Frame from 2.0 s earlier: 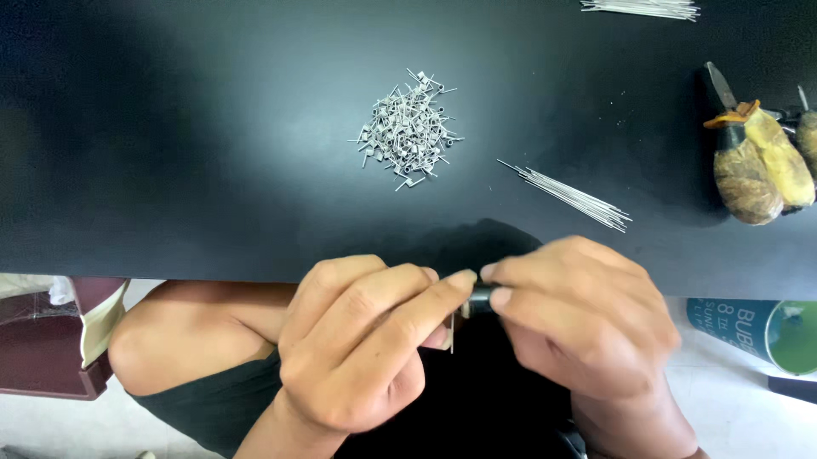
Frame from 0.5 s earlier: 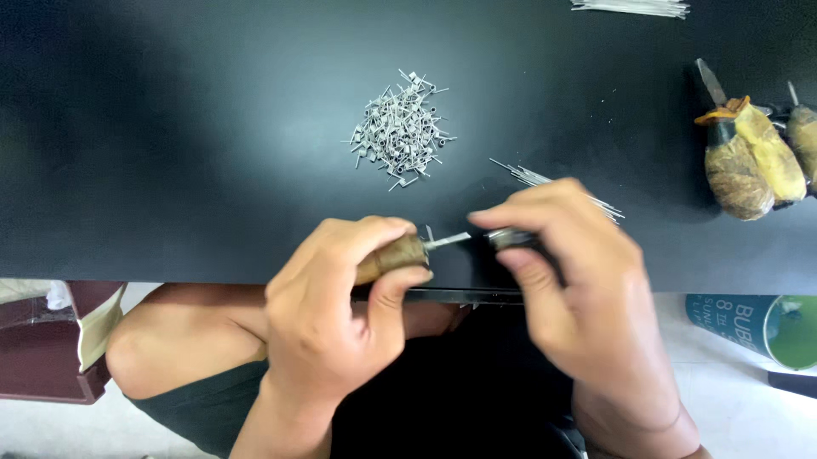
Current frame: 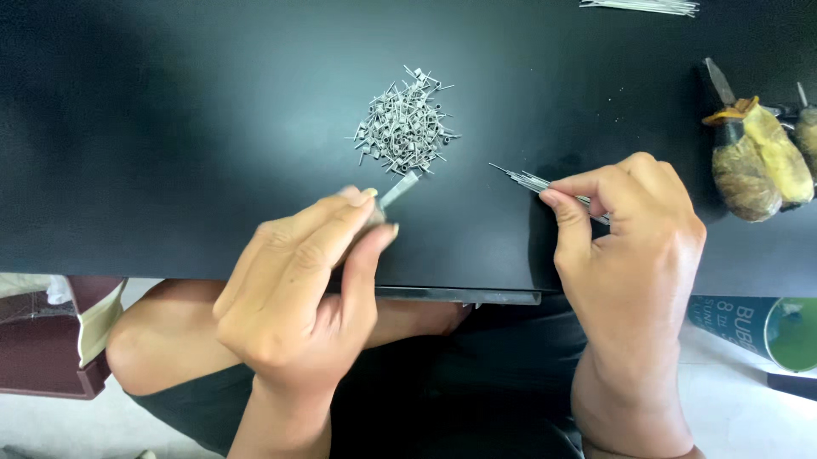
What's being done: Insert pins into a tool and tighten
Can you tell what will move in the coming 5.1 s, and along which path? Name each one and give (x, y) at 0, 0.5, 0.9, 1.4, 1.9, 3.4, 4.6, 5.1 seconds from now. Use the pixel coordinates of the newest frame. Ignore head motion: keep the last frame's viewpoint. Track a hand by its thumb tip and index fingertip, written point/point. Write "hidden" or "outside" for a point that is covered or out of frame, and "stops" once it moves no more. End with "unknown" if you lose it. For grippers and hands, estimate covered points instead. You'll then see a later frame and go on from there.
wooden-handled tool with metal rod: (368, 219) (421, 326) (419, 346) (425, 338) (418, 294) (441, 308) (432, 277) (408, 254)
black cylindrical winding tool: hidden hidden hidden hidden (504, 278) (493, 295) (486, 272) (503, 235)
thin metal pin: hidden (486, 323) (458, 358) (447, 343) (441, 242) hidden (457, 284) (441, 240)
left hand: (384, 208)/(365, 205) (407, 337)/(469, 272) (413, 354)/(473, 284) (430, 341)/(474, 313) (416, 299)/(442, 258) (443, 283)/(470, 273) (427, 266)/(430, 283) (424, 262)/(410, 230)
right hand: (557, 187)/(556, 200) (512, 275)/(499, 317) (484, 318)/(461, 347) (497, 308)/(483, 342) (509, 278)/(498, 292) (459, 342)/(495, 251) (476, 276)/(477, 255) (512, 233)/(478, 220)

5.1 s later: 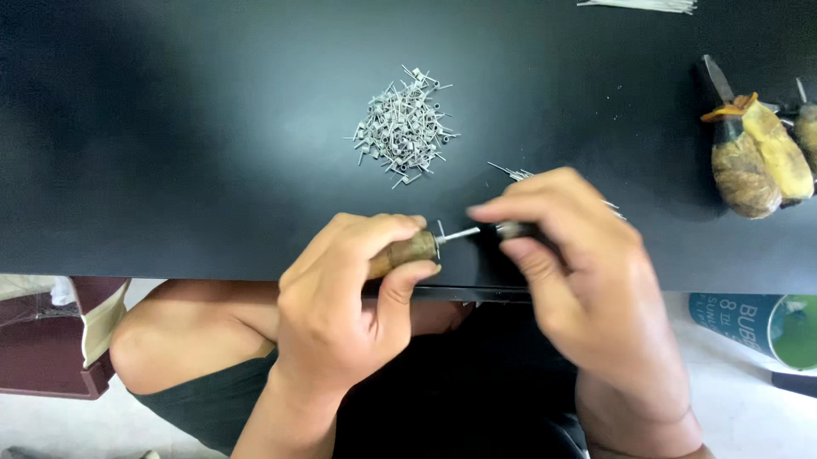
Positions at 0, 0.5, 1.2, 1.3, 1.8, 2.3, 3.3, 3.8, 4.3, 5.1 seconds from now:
wooden-handled tool with metal rod: (408, 251) (381, 223) (431, 326) (430, 328) (436, 332) (420, 299) (449, 306) (448, 307) (456, 309) (438, 288)
black cylindrical winding tool: (503, 232) hidden hidden hidden hidden (495, 287) (488, 293) (487, 289) (495, 294) (499, 289)
thin metal pin: (440, 237) (397, 218) hidden hidden hidden hidden hidden hidden hidden hidden
thin metal pin: hidden hidden (467, 335) (465, 338) (452, 333) (441, 240) (465, 332) (460, 310) (465, 301) (474, 287)
left hand: (424, 259)/(410, 227) (381, 210)/(384, 214) (431, 333)/(477, 269) (432, 334)/(477, 272) (429, 331)/(480, 306) (408, 290)/(442, 267) (442, 275)/(471, 268) (432, 271)/(467, 268) (437, 273)/(476, 275) (436, 286)/(418, 360)
right hand: (511, 230)/(478, 218) (554, 181)/(558, 194) (484, 302)/(470, 335) (482, 308)/(468, 337) (480, 306)/(498, 313) (515, 278)/(496, 306) (506, 263)/(513, 287) (507, 272)/(515, 291) (510, 290)/(521, 293) (527, 285)/(501, 329)

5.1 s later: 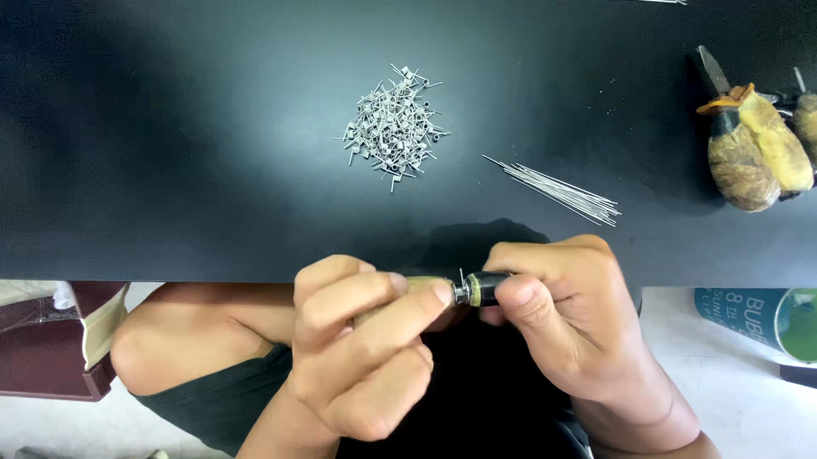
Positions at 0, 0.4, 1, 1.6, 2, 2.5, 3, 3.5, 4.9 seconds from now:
wooden-handled tool with metal rod: (426, 288) (378, 213) (369, 278) (419, 348) (418, 353) (423, 313) (417, 320) (422, 308) (432, 312)
black cylindrical winding tool: (488, 288) (617, 206) hidden hidden hidden (524, 279) (465, 318) (477, 302) (478, 297)
thin metal pin: hidden hidden hidden (458, 365) (450, 377) (443, 241) (448, 275) (440, 253) (454, 327)
left hand: (425, 285)/(407, 360) (407, 216)/(376, 205) (376, 287)/(394, 231) (418, 356)/(469, 284) (423, 363)/(470, 291) (413, 294)/(441, 271) (419, 325)/(453, 298) (429, 298)/(421, 324) (424, 295)/(445, 285)
right hand: (512, 285)/(493, 328) (567, 202)/(573, 170) (556, 167)/(557, 187) (464, 348)/(460, 362) (458, 357)/(459, 365) (537, 279)/(511, 263) (527, 398)/(469, 346) (492, 323)/(481, 282) (498, 275)/(495, 275)

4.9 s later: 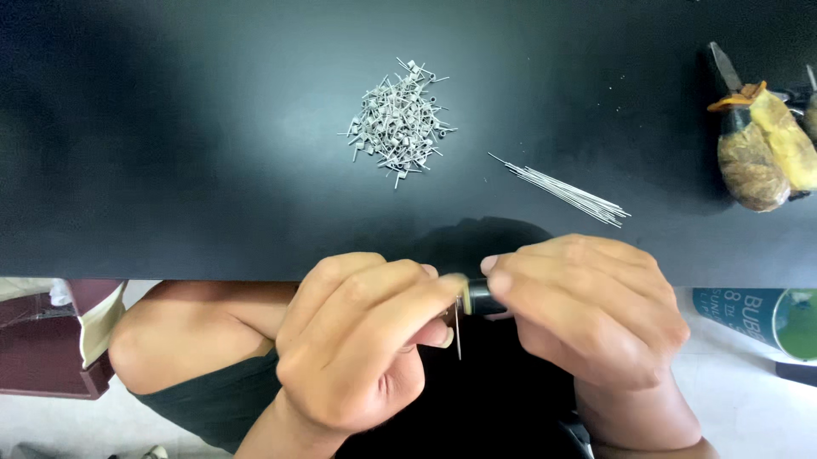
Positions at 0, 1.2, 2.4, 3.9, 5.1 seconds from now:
wooden-handled tool with metal rod: (437, 312) (356, 204) (423, 343) (433, 321) (437, 311)
black cylindrical winding tool: (483, 297) (634, 198) hidden (477, 310) (482, 292)
thin metal pin: hidden hidden (462, 359) (460, 363) (456, 329)
left hand: (428, 295)/(450, 284) (389, 205)/(366, 198) (424, 362)/(469, 289) (440, 327)/(451, 281) (424, 275)/(458, 274)
right hand: (503, 274)/(500, 274) (576, 189)/(590, 156) (486, 327)/(468, 350) (487, 339)/(499, 310) (497, 261)/(501, 281)

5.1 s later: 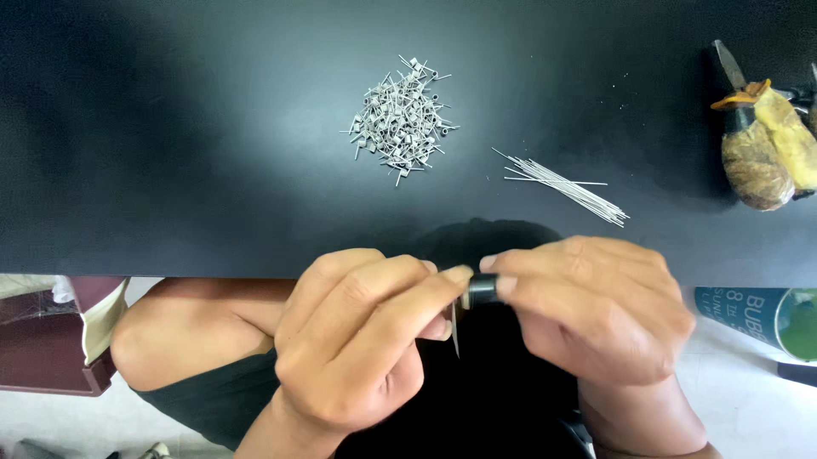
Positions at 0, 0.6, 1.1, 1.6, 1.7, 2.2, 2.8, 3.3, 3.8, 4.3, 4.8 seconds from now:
wooden-handled tool with metal rod: (437, 310) (434, 298) (447, 297) (395, 214) (366, 202) (353, 248) (414, 347) (419, 346) (418, 305) (428, 326) (428, 319)
black cylindrical winding tool: (483, 291) (493, 292) (502, 286) (605, 221) hidden hidden hidden hidden (515, 280) (470, 317) (491, 306)
thin metal pin: (456, 328) (461, 275) (472, 285) (413, 200) hidden hidden hidden hidden hidden hidden hidden
thin metal pin: hidden hidden hidden hidden hidden hidden (453, 361) (450, 361) (444, 233) (453, 267) (447, 288)
left hand: (424, 274)/(458, 273) (423, 284)/(434, 307) (449, 282)/(421, 328) (420, 216)/(394, 203) (394, 202)/(369, 191) (356, 242)/(370, 206) (406, 359)/(474, 294) (418, 355)/(469, 306) (398, 280)/(438, 267) (424, 328)/(451, 294) (454, 291)/(453, 319)
right hand: (497, 259)/(501, 280) (511, 314)/(501, 278) (516, 293)/(501, 301) (572, 217)/(567, 213) (533, 201)/(567, 149) (575, 167)/(568, 188) (502, 325)/(464, 346) (493, 327)/(467, 346) (507, 292)/(527, 261) (524, 377)/(477, 333) (525, 328)/(497, 312)

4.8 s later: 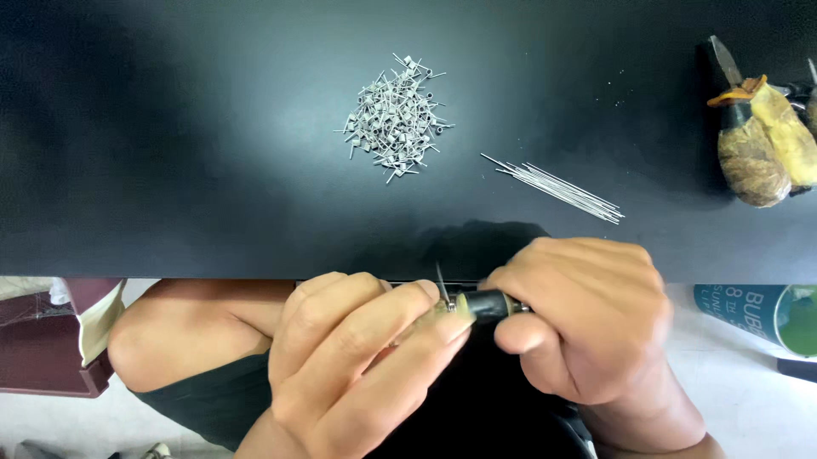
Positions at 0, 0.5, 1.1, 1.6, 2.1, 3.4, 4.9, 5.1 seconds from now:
wooden-handled tool with metal rod: (424, 319) (430, 304) (412, 304) (413, 298) (415, 281) (400, 336) (420, 314) (424, 318)
black cylindrical winding tool: (486, 306) (484, 298) (489, 295) (490, 289) (488, 282) hidden (461, 304) (472, 303)
thin metal pin: (443, 288) (443, 280) hidden hidden (459, 280) hidden hidden hidden
thin metal pin: hidden hidden hidden hidden hidden (452, 355) (446, 263) (451, 346)
left hand: (450, 291)/(448, 319) (442, 297)/(446, 298) (439, 287)/(467, 275) (436, 282)/(468, 270) (427, 286)/(399, 348) (397, 339)/(454, 277) (411, 315)/(442, 275) (417, 326)/(432, 295)
right hand: (519, 327)/(493, 311) (507, 316)/(500, 301) (529, 282)/(510, 333) (525, 277)/(510, 325) (512, 281)/(483, 305) (481, 320)/(468, 342) (487, 316)/(472, 307) (460, 316)/(485, 303)

